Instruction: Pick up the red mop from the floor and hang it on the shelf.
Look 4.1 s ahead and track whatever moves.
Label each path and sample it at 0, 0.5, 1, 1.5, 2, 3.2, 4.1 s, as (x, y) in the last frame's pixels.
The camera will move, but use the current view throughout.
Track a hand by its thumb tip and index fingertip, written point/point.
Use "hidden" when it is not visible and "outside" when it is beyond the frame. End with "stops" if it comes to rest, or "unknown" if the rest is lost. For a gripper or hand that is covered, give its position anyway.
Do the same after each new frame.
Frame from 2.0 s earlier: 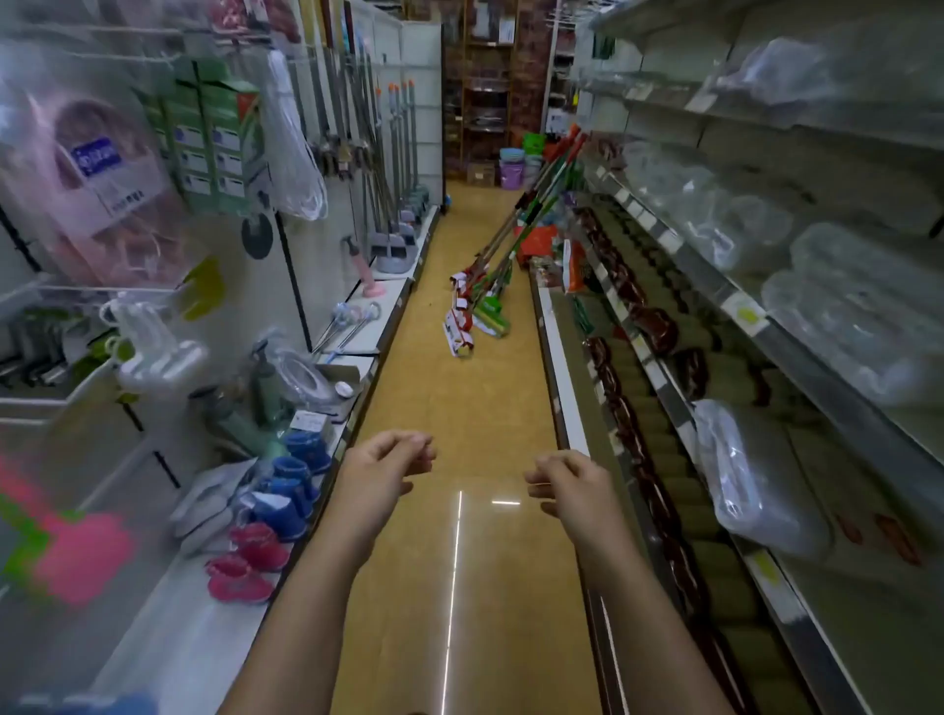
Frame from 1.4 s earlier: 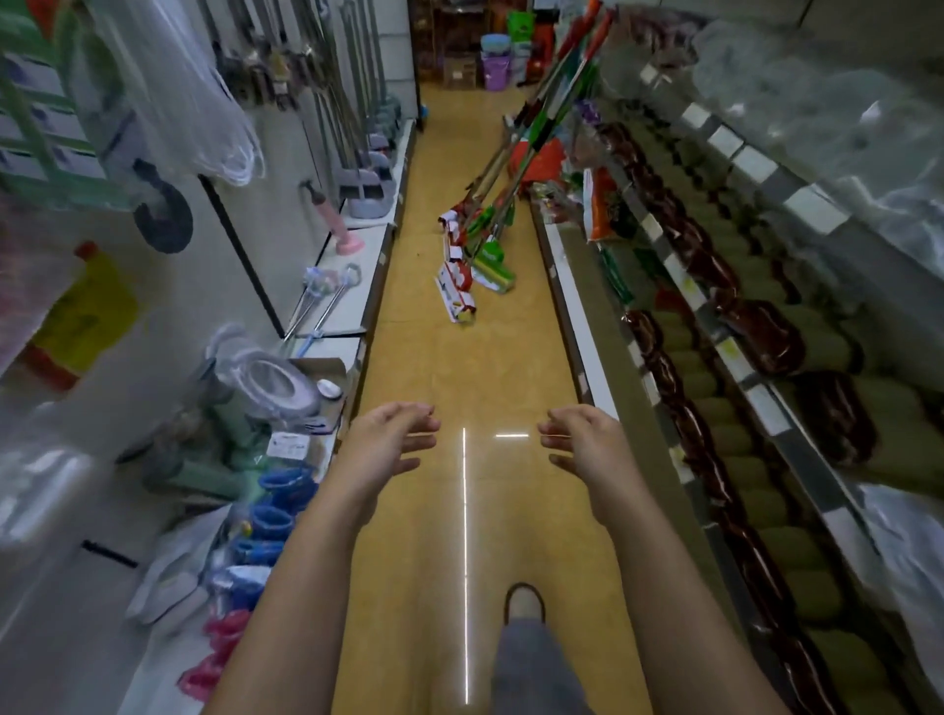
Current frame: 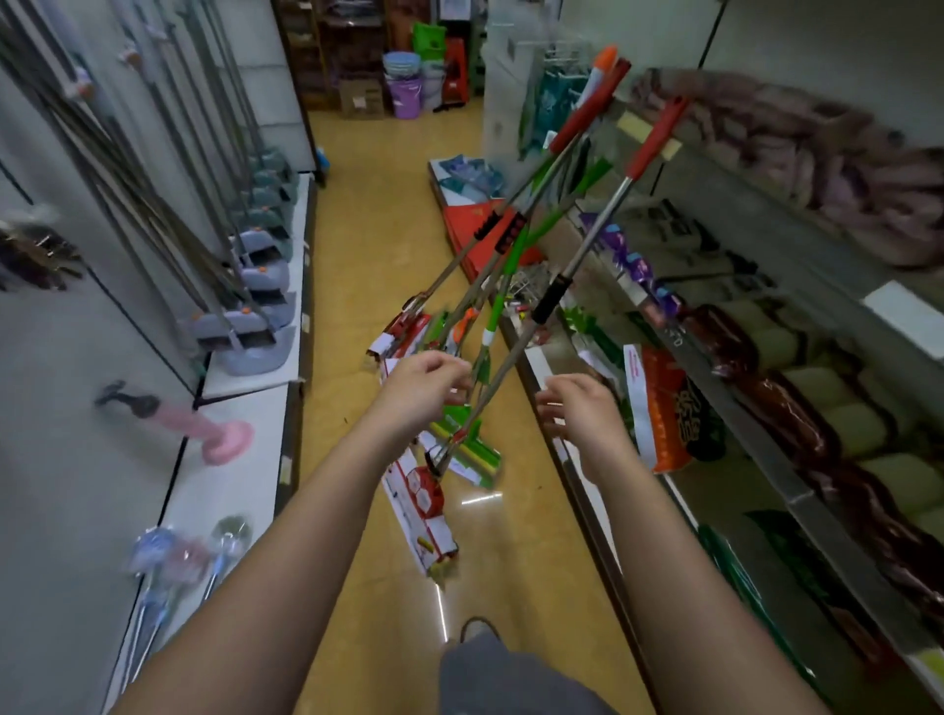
red mop with black grip: (550, 299) (550, 299) (550, 299) (546, 319) (525, 325) (326, 138) (300, 20)
left hand: (468, 359)/(478, 368) (540, 233)/(533, 245) (576, 225)/(564, 230) (594, 229)/(587, 230) (569, 255)/(568, 246) (310, 51)/(290, 35) outside
right hand: (549, 378)/(541, 385) (563, 235)/(564, 248) (591, 223)/(597, 230) (598, 211)/(612, 216) (573, 190)/(586, 194) outside outside

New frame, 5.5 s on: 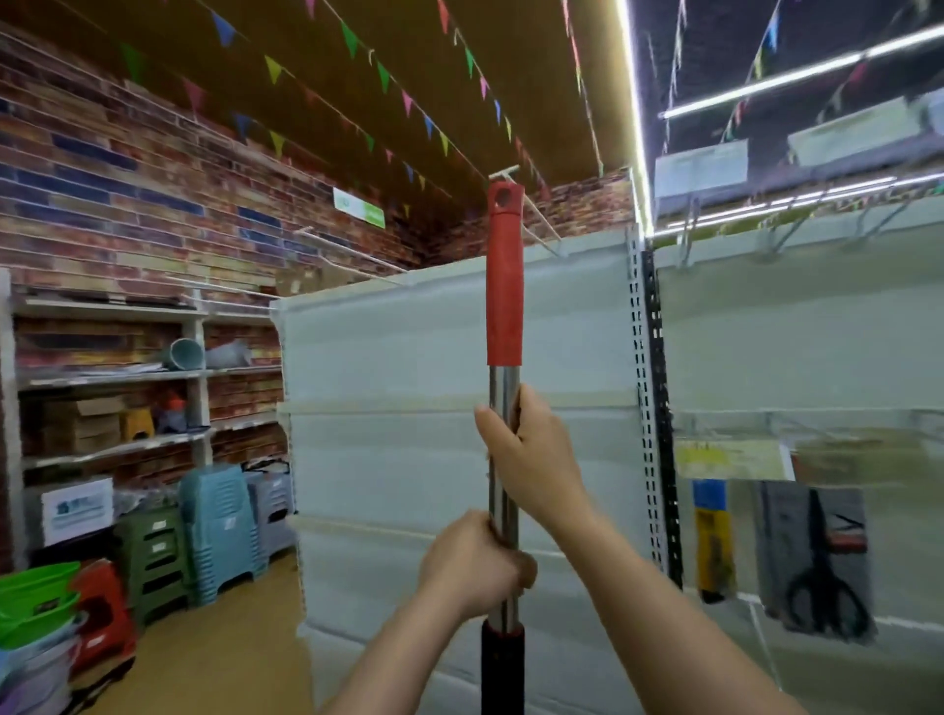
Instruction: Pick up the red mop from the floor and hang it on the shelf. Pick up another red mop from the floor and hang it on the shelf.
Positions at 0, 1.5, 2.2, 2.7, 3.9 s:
red mop with black grip: (503, 671) (549, 556) (563, 533) (575, 511) (576, 515)
left hand: (526, 576)/(511, 574) (554, 467)/(548, 466) (566, 452)/(563, 453) (574, 437)/(573, 444) outside
right hand: (475, 401)/(495, 420) (512, 348)/(528, 365) (533, 352)/(543, 362) (546, 354)/(560, 361) outside

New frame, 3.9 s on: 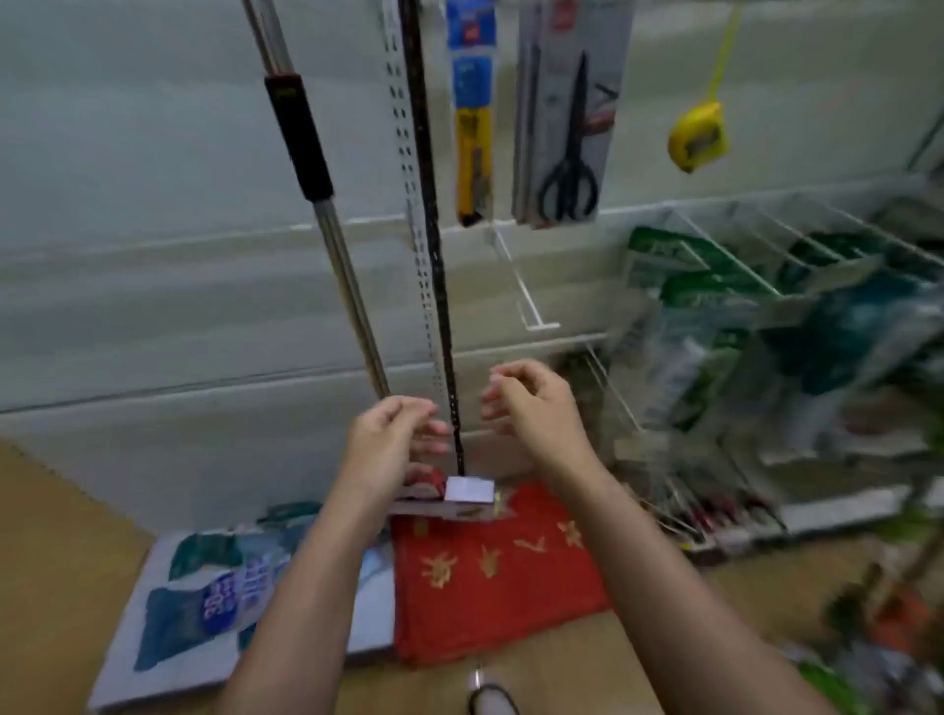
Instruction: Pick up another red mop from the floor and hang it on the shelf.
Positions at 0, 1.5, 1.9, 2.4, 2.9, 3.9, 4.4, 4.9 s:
red mop with red-and-black striped grip: hidden outside outside outside outside outside (575, 567) (294, 266)
left hand: (427, 403)/(440, 413) outside outside outside outside outside (398, 243)/(470, 258) outside
right hand: (495, 379)/(486, 383) outside outside outside outside unknown

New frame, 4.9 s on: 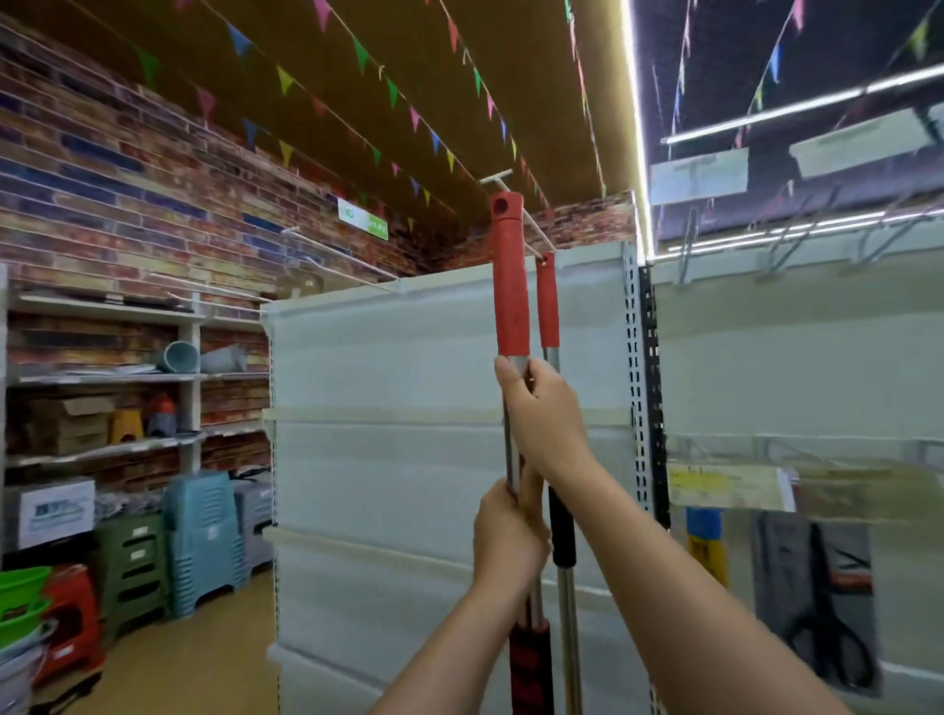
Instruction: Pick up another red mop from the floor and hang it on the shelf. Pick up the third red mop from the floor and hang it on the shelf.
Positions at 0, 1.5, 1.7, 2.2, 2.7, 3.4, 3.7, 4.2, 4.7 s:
red mop with red-and-black striped grip: (531, 671) (546, 549) (542, 545) (530, 552) (630, 599) stops
left hand: (530, 474)/(542, 499) (554, 408)/(558, 444) (552, 410)/(557, 448) (554, 454)/(550, 473) (646, 644)/(654, 642) unknown
right hand: (497, 354)/(510, 393) (527, 340)/(532, 366) (526, 342)/(531, 369) (539, 404)/(540, 410) (691, 630)/(680, 636) unknown

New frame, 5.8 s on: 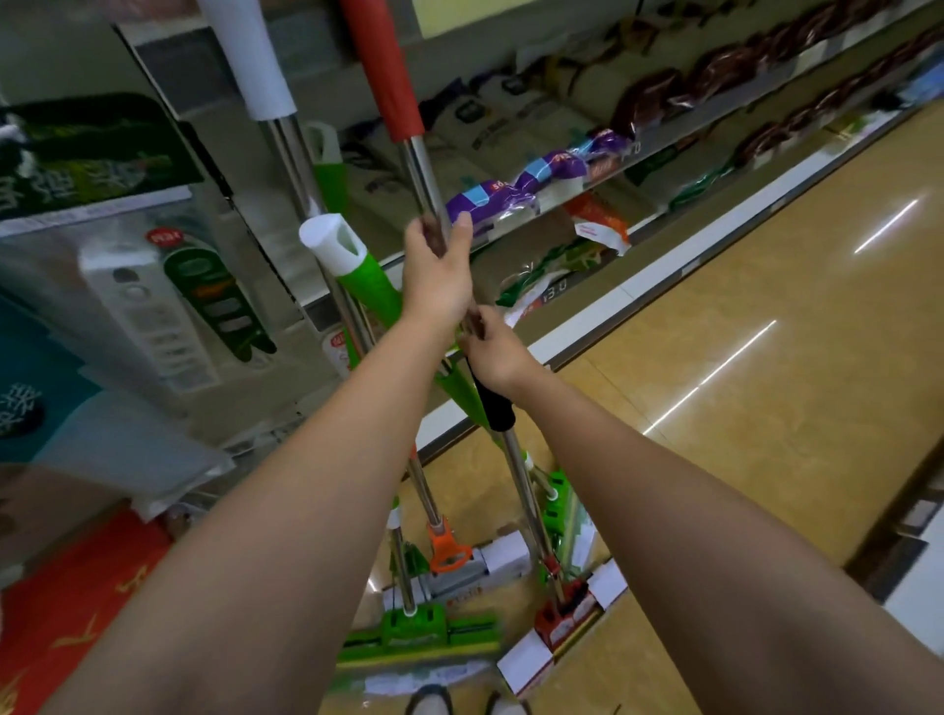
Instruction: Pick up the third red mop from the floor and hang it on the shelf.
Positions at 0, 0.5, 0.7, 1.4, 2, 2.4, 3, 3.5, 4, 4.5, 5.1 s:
red mop with black-and-red ribbed grip: (494, 398) (558, 497) (588, 599) hidden hidden hidden hidden hidden hidden hidden hidden
left hand: (464, 212)/(433, 213) (530, 284)/(585, 345) (640, 457)/(638, 445) unknown
right hand: (460, 332)/(460, 313) (576, 386)/(545, 403) (757, 300)/(640, 277) unknown

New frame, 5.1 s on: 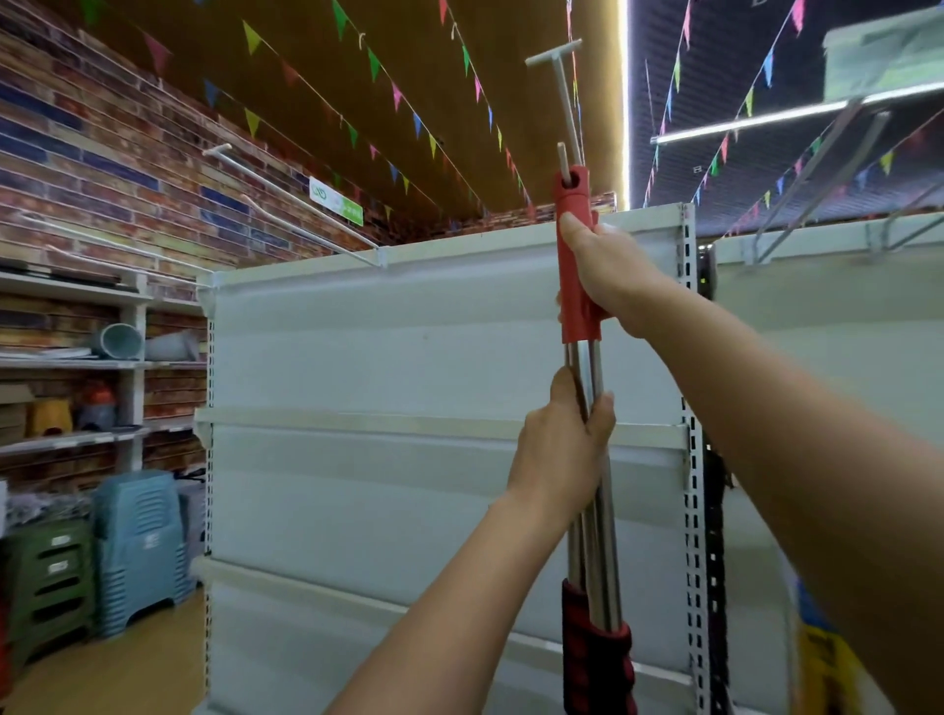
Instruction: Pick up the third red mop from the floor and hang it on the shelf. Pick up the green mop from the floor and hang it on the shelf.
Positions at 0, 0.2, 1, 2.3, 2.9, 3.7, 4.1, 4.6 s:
red mop with black-and-red ribbed grip: (578, 649) (581, 646) (540, 690) hidden hidden hidden hidden hidden
left hand: (610, 385)/(595, 377) (606, 387)/(591, 379) (578, 394)/(559, 410) unknown
right hand: (563, 209)/(559, 247) (556, 212)/(559, 252) (555, 284)/(553, 337) unknown

